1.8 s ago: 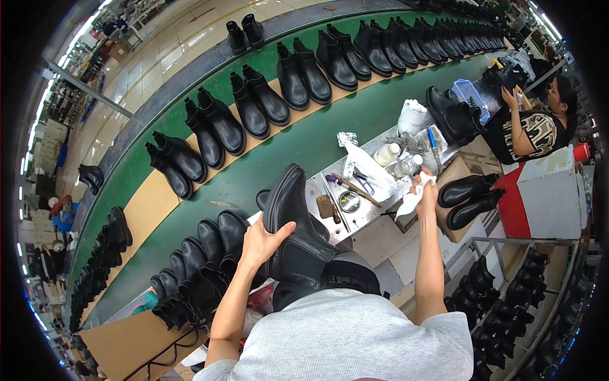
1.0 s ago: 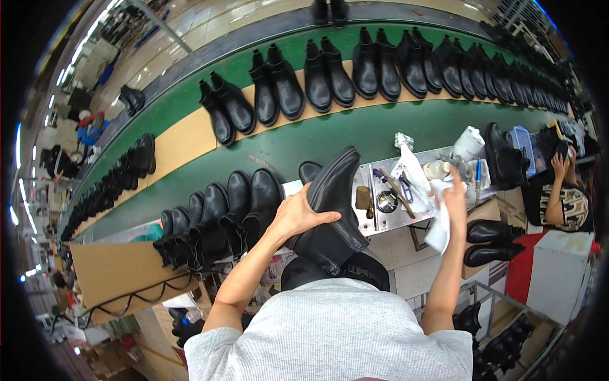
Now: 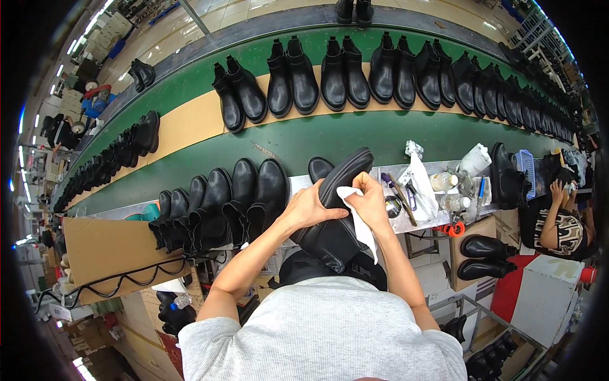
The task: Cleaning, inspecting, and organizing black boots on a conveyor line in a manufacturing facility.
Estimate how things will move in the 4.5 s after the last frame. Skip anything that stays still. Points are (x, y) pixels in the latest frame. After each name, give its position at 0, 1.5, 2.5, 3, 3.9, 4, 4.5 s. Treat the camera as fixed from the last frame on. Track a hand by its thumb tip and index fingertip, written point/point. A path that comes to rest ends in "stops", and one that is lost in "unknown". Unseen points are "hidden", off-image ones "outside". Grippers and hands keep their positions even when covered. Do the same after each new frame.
black ankle boot: (335, 214) (335, 217) (335, 220) (336, 221) (332, 227) (326, 222) (322, 232)
white wiping cloth: (360, 219) (361, 222) (364, 222) (371, 214) (379, 206) (384, 200) (390, 214)
left hand: (344, 216)/(330, 187) (342, 217)/(333, 187) (343, 218)/(335, 188) (347, 217)/(339, 187) (348, 216)/(341, 192) (344, 210)/(339, 187) (342, 222)/(335, 204)
right hand: (346, 191)/(354, 191) (345, 195)/(356, 180) (347, 195)/(356, 181) (353, 189)/(341, 156) (355, 188)/(343, 167) (358, 176)/(345, 159) (359, 194)/(356, 176)

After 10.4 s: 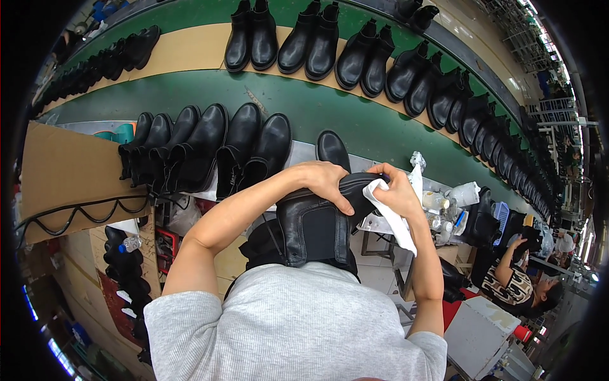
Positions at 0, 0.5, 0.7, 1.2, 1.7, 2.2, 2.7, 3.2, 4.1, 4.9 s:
black ankle boot: (320, 216) (319, 214) (318, 214) (318, 216) (313, 162) (319, 177) (325, 183) (330, 183) (327, 188) (330, 190)
white wiping cloth: (392, 215) (383, 222) (379, 217) (355, 223) (374, 209) stops
white polishing rag: (416, 181) (416, 181) (416, 181) (416, 181) (409, 188) (405, 184) (418, 212) (395, 218) (347, 195) (359, 182)
left hand: (346, 215)/(340, 191) (345, 215)/(339, 193) (344, 214)/(339, 192) (336, 210)/(339, 184) (315, 160)/(307, 145) (323, 170)/(314, 157) (330, 174)/(323, 159) (329, 177)/(318, 157) (338, 194)/(325, 154) (340, 197)/(327, 156)
right hand: (371, 192)/(370, 178) (371, 189)/(369, 172) (373, 189)/(371, 169) (362, 195)/(378, 167) (406, 206)/(413, 216) (402, 205)/(401, 204) (434, 205)/(436, 201) (391, 225)/(407, 209) (352, 174)/(354, 173) (362, 167)/(363, 167)

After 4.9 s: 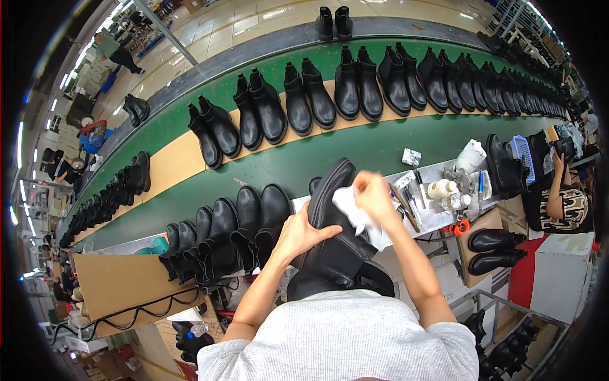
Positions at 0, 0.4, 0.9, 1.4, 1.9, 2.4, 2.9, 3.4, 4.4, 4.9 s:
black ankle boot: (331, 229) (332, 228) (297, 199) (283, 149) (281, 162) (282, 189) (297, 198) (305, 203) (139, 160) (143, 164)
black ankle boot: (316, 186) (316, 186) (316, 186) (337, 221) (365, 174) (379, 174) (353, 189) (328, 196) (158, 152) (158, 153)
white polishing rag: (354, 210) (345, 207) (420, 193) stops
left hand: (339, 231)/(318, 202) (339, 233)/(322, 203) (285, 184)/(301, 184) (271, 164)/(296, 165) (265, 171)/(288, 164) (294, 183)/(313, 163) (290, 200)/(301, 196) (332, 219)/(321, 209) (150, 161)/(148, 164) (145, 153)/(140, 152)
right hand: (351, 196)/(352, 195) (354, 196)/(354, 191) (381, 214)/(382, 190) (364, 197)/(364, 197) (388, 160)/(380, 159) (377, 198)/(373, 197) (386, 196)/(381, 189) (353, 205)/(349, 195) (338, 208)/(335, 188) (336, 219)/(336, 200)

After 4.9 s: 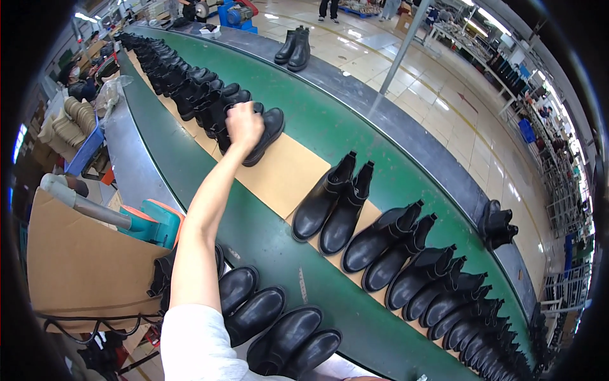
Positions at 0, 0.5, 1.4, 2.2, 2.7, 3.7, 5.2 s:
black ankle boot: (264, 135) (255, 137) (255, 137) (255, 137) (246, 140) outside outside
pair of black ankle boots: (332, 203) (328, 208) (350, 365) (347, 374) stops
left hand: (254, 118)/(250, 109) (343, 185)/(341, 183) outside (225, 125)/(224, 130) (218, 106)/(212, 110) outside (359, 376)/(362, 372)
right hand: (328, 366)/(343, 355) outside/(346, 369) outside/(356, 374) outside outside outside outside

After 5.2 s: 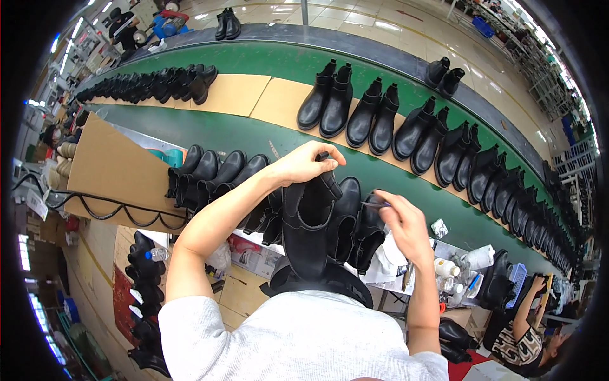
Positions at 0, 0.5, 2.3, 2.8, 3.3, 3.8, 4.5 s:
black ankle boot: (308, 221) (313, 222) (282, 73) (238, 78) (216, 84) stops
small thread snips: (376, 204) (360, 191) (432, 259) (423, 254) (411, 247) (396, 238) hidden
left hand: (337, 166)/(341, 167) (350, 169)/(355, 163) (238, 63)/(247, 66) (211, 82)/(216, 88) (225, 95)/(211, 105) (286, 125)/(293, 112) (331, 206)/(328, 206)
right hand: (387, 210)/(386, 197) (361, 200)/(373, 186) (423, 271)/(438, 264) (427, 282)/(441, 269) (402, 285)/(416, 283) (393, 243)/(393, 236) (382, 232)/(383, 234)

